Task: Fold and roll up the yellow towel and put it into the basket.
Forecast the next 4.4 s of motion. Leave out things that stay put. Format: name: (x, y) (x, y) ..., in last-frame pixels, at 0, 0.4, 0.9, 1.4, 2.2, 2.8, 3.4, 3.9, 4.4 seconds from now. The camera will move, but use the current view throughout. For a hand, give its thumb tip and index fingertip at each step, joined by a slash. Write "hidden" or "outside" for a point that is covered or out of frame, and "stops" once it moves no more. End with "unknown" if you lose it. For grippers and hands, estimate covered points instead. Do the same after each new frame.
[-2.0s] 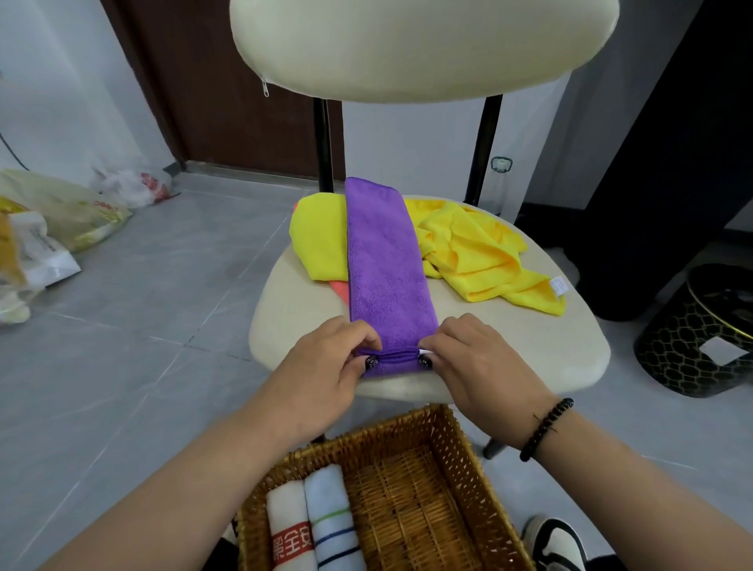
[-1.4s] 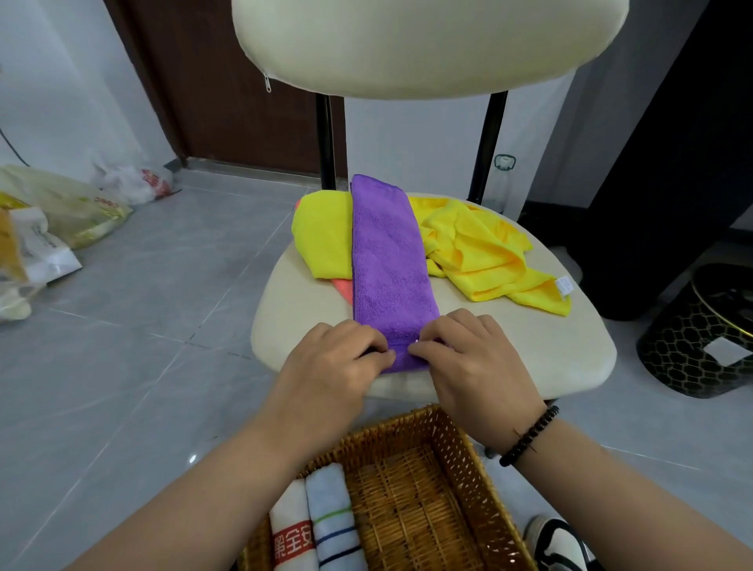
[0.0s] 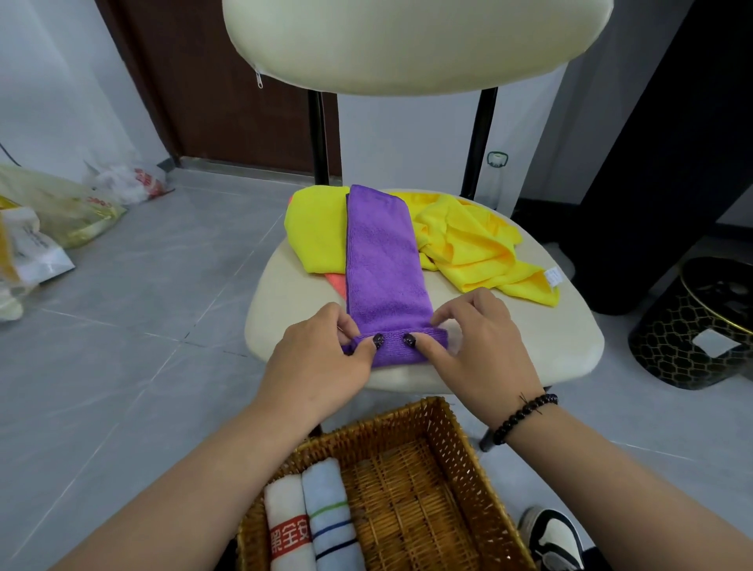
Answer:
purple towel: (386, 277) (386, 274) (385, 274) (389, 288) (385, 288) (386, 296) (386, 318) (386, 319) (383, 311)
left hand: (374, 334)/(356, 336) (369, 339)/(382, 332) (376, 363)/(381, 335) (384, 361)/(389, 338) (380, 319)/(366, 311) (378, 372)/(381, 330) (387, 375)/(384, 340) (376, 329)/(357, 316) (374, 322)/(369, 312)
right hand: (411, 332)/(430, 323) (424, 355)/(413, 334) (416, 364)/(411, 338) (423, 352)/(413, 341) (414, 328)/(409, 322) (411, 368)/(401, 330) (411, 364)/(398, 335) (398, 325)/(409, 317) (408, 324)/(402, 319)

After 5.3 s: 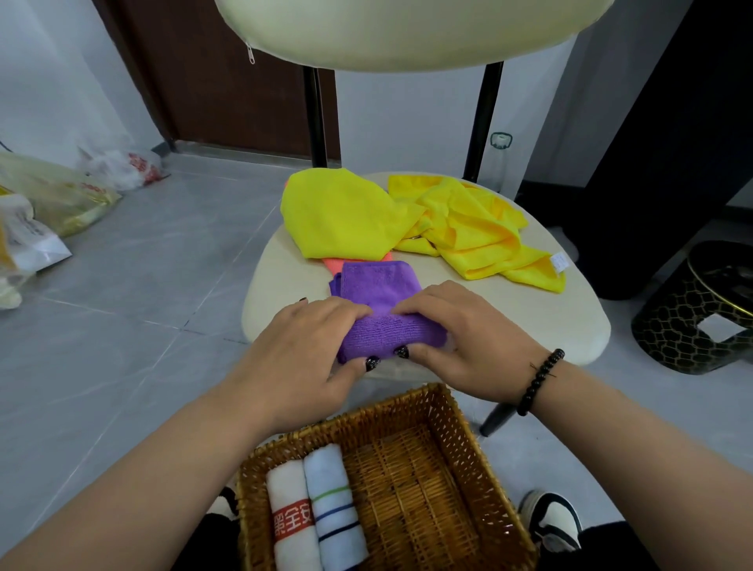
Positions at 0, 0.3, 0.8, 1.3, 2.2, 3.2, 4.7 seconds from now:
purple towel: (384, 320) (382, 320) (371, 316) (373, 341) (387, 513) outside outside
left hand: (373, 356)/(373, 311) (368, 335)/(361, 305) (352, 291)/(333, 315) (345, 320)/(338, 343) (361, 494)/(362, 489) (360, 569)/outside outside
right hand: (402, 349)/(394, 315) (390, 326)/(389, 316) (380, 283)/(394, 273) (375, 311)/(391, 299) (389, 491)/(386, 466) (393, 568)/(399, 553) outside/(402, 545)

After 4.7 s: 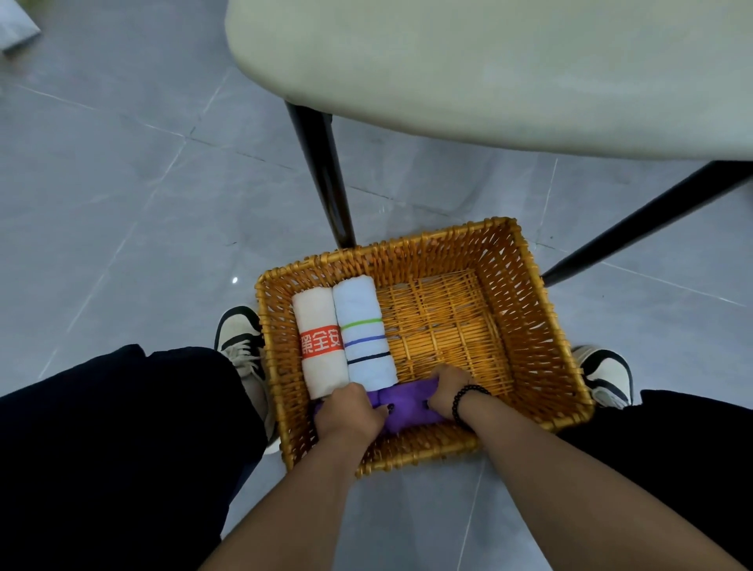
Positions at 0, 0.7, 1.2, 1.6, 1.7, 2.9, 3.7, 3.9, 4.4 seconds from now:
yellow towel with white tag: outside outside outside outside outside outside (727, 215) (716, 245) (710, 127)
left hand: (388, 402)/(363, 400) (373, 386)/(369, 373) (418, 301)/(431, 331) (486, 139)/(517, 135) (531, 60)/(566, 47) outside outside outside outside
right hand: (427, 398)/(433, 377) (451, 370)/(458, 351) (556, 304)/(563, 265) outside/(743, 22) outside unknown

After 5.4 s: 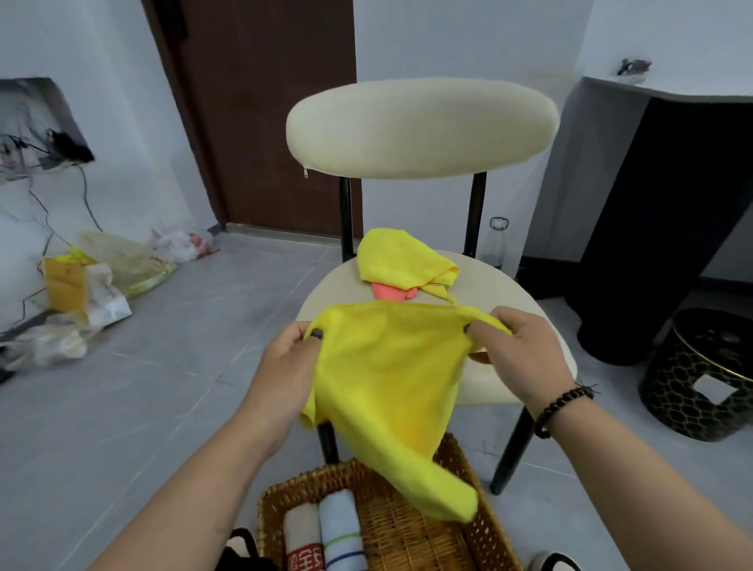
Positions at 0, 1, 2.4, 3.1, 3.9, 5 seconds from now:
yellow towel with white tag: (388, 383) (419, 476) (434, 475) (401, 260) (420, 371) (410, 355)
left hand: (326, 333)/(337, 333) (363, 358)/(365, 360) (315, 424)/(283, 435) (229, 80)/(231, 90) (294, 378)/(302, 380) (325, 303)/(327, 306)
right hand: (467, 327)/(485, 350) (509, 360)/(510, 346) (583, 350)/(570, 343) (601, 76)/(595, 80) (555, 362)/(552, 368) (486, 294)/(479, 299)

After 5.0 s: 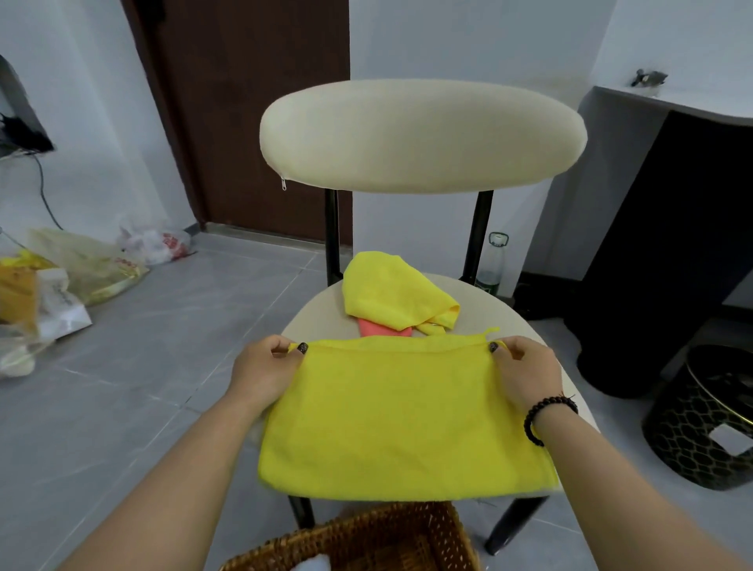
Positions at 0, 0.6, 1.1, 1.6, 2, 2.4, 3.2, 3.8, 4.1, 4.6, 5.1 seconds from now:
yellow towel with white tag: (402, 418) (401, 407) (410, 399) (410, 430) (426, 507) (416, 443) (407, 416) (407, 416) (407, 416) (407, 416) (410, 424)
left hand: (301, 349)/(303, 353) (314, 331)/(315, 338) (285, 327)/(284, 322) (254, 348)/(242, 338) (223, 377)/(136, 383) (276, 366)/(264, 354) (369, 388)/(364, 352) (352, 402)/(343, 350) (381, 431)/(371, 383) (330, 421)/(300, 374) (299, 457)/(288, 468)
right hand: (496, 345)/(487, 349) (480, 315)/(474, 313) (527, 306)/(525, 297) (576, 331)/(582, 304) (629, 370)/(635, 344) (532, 354)/(533, 336) (400, 397)/(397, 360) (452, 395)/(467, 356) (415, 437)/(417, 406) (466, 461)/(472, 388) (538, 470)/(553, 457)

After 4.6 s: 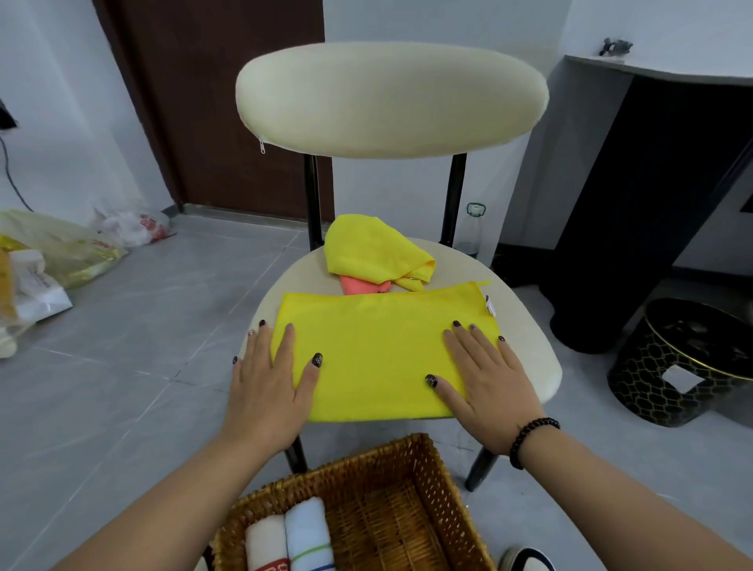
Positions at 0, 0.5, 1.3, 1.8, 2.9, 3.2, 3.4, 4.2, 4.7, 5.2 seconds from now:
yellow towel with white tag: (382, 353) (389, 357) (383, 358) (380, 335) (379, 325) (379, 324) (379, 324) (374, 343) (374, 305) (375, 308)
left hand: (316, 358)/(286, 321) (289, 389)/(279, 401) (269, 414)/(281, 386) (276, 316)/(263, 339) (323, 320)/(321, 315) (333, 326)/(329, 297) (334, 329)/(323, 298) (309, 336)/(297, 332) (343, 344)/(329, 334) (367, 347)/(361, 324)
right hand: (436, 379)/(444, 325) (501, 389)/(514, 379) (526, 390)/(506, 371) (482, 303)/(482, 311) (437, 293)/(427, 277) (352, 330)/(356, 306) (380, 328)/(393, 294) (460, 323)/(477, 322) (405, 229)/(397, 210) (365, 250)/(360, 211)

